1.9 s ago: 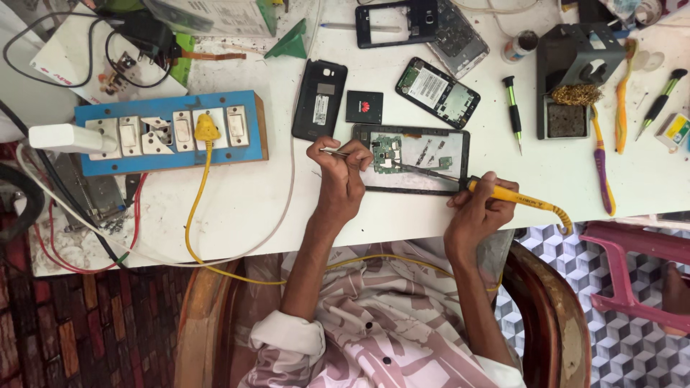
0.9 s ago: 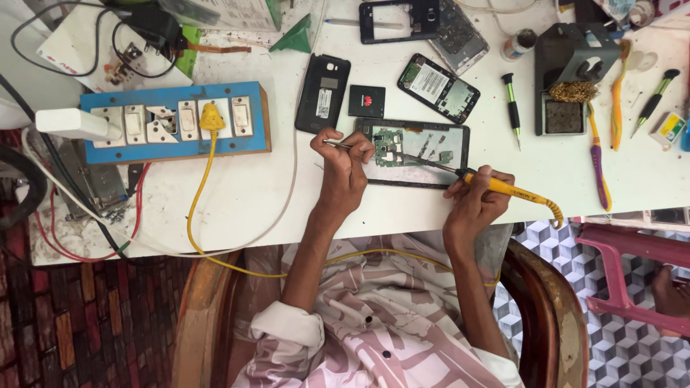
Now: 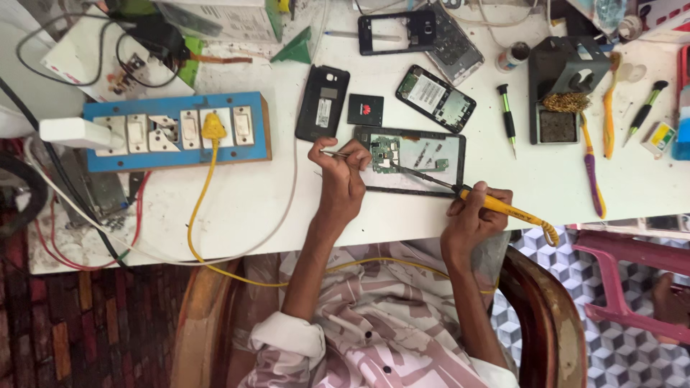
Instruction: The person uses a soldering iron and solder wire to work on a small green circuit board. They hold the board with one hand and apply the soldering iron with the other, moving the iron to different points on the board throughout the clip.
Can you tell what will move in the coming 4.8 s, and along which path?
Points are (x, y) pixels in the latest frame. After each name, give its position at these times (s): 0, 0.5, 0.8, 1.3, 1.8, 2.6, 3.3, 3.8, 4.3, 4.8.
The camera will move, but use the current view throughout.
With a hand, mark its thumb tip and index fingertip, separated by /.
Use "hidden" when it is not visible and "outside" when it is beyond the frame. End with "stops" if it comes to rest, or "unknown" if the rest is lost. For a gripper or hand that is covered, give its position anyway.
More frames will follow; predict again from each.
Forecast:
yellow soldering iron: (481, 199) (480, 199) (482, 199) (488, 194) (489, 193) (490, 200) (488, 201) (488, 198) (490, 192) (494, 184)
metal tweezers: (343, 155) (338, 156) (337, 157) (343, 159) (342, 162) (347, 169) stops
left hand: (355, 151)/(343, 145) (348, 150)/(335, 140) (348, 148)/(336, 141) (354, 153)/(344, 146) (353, 154)/(344, 149) (360, 163)/(351, 160) stops
right hand: (482, 185)/(479, 195) (480, 183)/(478, 196) (481, 182)/(479, 194) (488, 178)/(482, 190) (487, 176)/(483, 188) (493, 184)/(486, 192) (489, 187)/(483, 192) (489, 184)/(482, 190) (489, 177)/(483, 185) (493, 169)/(488, 178)

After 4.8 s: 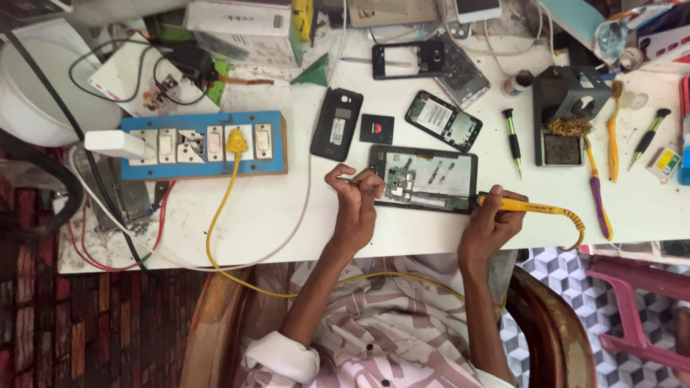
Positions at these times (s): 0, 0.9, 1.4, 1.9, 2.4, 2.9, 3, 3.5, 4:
metal tweezers: (358, 182) (364, 170) (360, 168) (356, 172) (358, 164) (354, 165) (356, 168) (356, 168) (359, 160)
left hand: (369, 178)/(359, 176) (376, 169)/(369, 158) (372, 165)/(364, 154) (368, 166)/(358, 158) (348, 149)/(344, 143) (340, 154)/(337, 147) (344, 154)/(342, 148) (349, 157)/(345, 153) (360, 149)/(358, 142)

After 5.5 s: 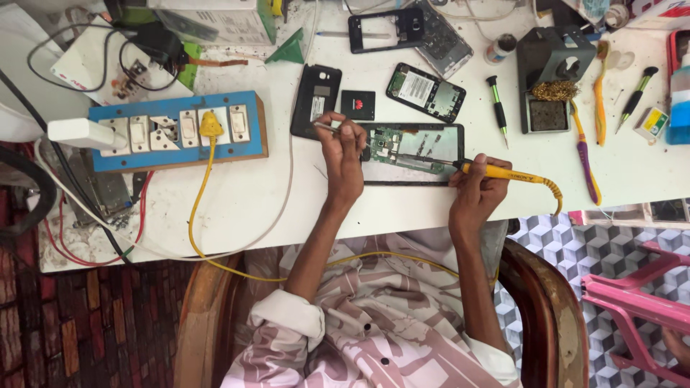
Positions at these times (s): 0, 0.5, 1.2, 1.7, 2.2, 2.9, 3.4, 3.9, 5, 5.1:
metal tweezers: (341, 134) (337, 136) (350, 137) (338, 139) (345, 139) (354, 138) (352, 139) (355, 141) (362, 148) (364, 149)
left hand: (346, 121)/(346, 118) (337, 123)/(338, 119) (359, 131)/(360, 125) (342, 128)/(346, 126) (348, 130)/(354, 127) (358, 130)/(364, 129) (356, 133)/(362, 133) (359, 137)/(363, 137) (370, 145)/(369, 154) (369, 147)/(375, 155)

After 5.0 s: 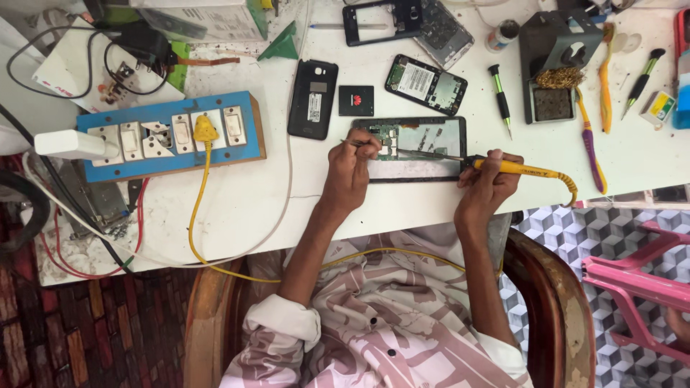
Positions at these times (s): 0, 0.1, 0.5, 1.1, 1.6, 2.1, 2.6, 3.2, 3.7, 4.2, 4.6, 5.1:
metal tweezers: (362, 144) (364, 145) (363, 144) (362, 147) (363, 147) (357, 145) (364, 146) (358, 149) (354, 146) stops
left hand: (370, 141)/(369, 150) (370, 143)/(377, 151) (371, 146)/(372, 127) (367, 148)/(355, 127) (369, 146)/(356, 127) (363, 146)/(355, 126) (370, 143)/(362, 120) (361, 150)/(356, 133) (362, 147)/(351, 129) stops
right hand: (499, 151)/(490, 159) (500, 151)/(491, 161) (507, 155)/(498, 163) (485, 153)/(484, 161) (488, 153)/(485, 161) (487, 152)/(484, 160) (489, 151)/(487, 158) (489, 148)/(487, 157) (491, 150)/(487, 157) (491, 155)/(487, 162) (488, 156)/(485, 169) (488, 150)/(482, 160)

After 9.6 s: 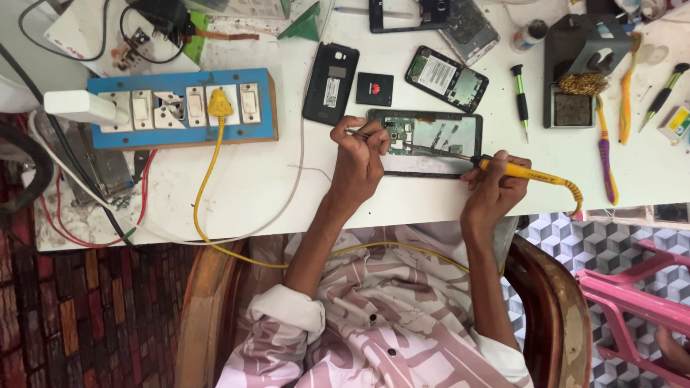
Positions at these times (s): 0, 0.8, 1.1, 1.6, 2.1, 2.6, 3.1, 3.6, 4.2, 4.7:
metal tweezers: (365, 136) (363, 138) (365, 139) (363, 138) (364, 139) (365, 141) (366, 144) stops
left hand: (377, 134)/(365, 123) (374, 136)/(362, 125) (374, 136)/(364, 126) (374, 135)/(363, 125) (376, 135)/(365, 127) (374, 141)/(365, 127) (376, 142)/(366, 127) (377, 141)/(366, 131) (377, 145)/(368, 137) (377, 144)/(366, 138)

